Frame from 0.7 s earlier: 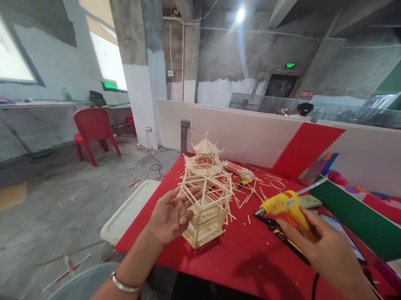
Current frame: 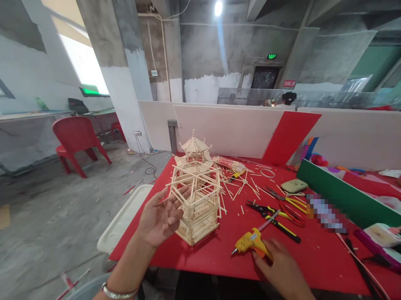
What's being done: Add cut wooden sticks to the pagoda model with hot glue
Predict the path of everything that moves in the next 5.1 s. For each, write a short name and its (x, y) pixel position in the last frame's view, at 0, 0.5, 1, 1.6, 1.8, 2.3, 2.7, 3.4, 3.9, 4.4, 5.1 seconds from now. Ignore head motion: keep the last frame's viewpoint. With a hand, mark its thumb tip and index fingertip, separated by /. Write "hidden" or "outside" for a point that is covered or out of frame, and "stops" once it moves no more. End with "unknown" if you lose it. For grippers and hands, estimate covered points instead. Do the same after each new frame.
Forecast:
yellow hot glue gun: (252, 241) (258, 234) stops
right hand: (257, 251)/(260, 242) (240, 230)/(238, 219) (236, 236)/(232, 228) (222, 219)/(216, 183) (222, 218)/(216, 183) (222, 217)/(216, 183) (223, 218)/(216, 184) stops

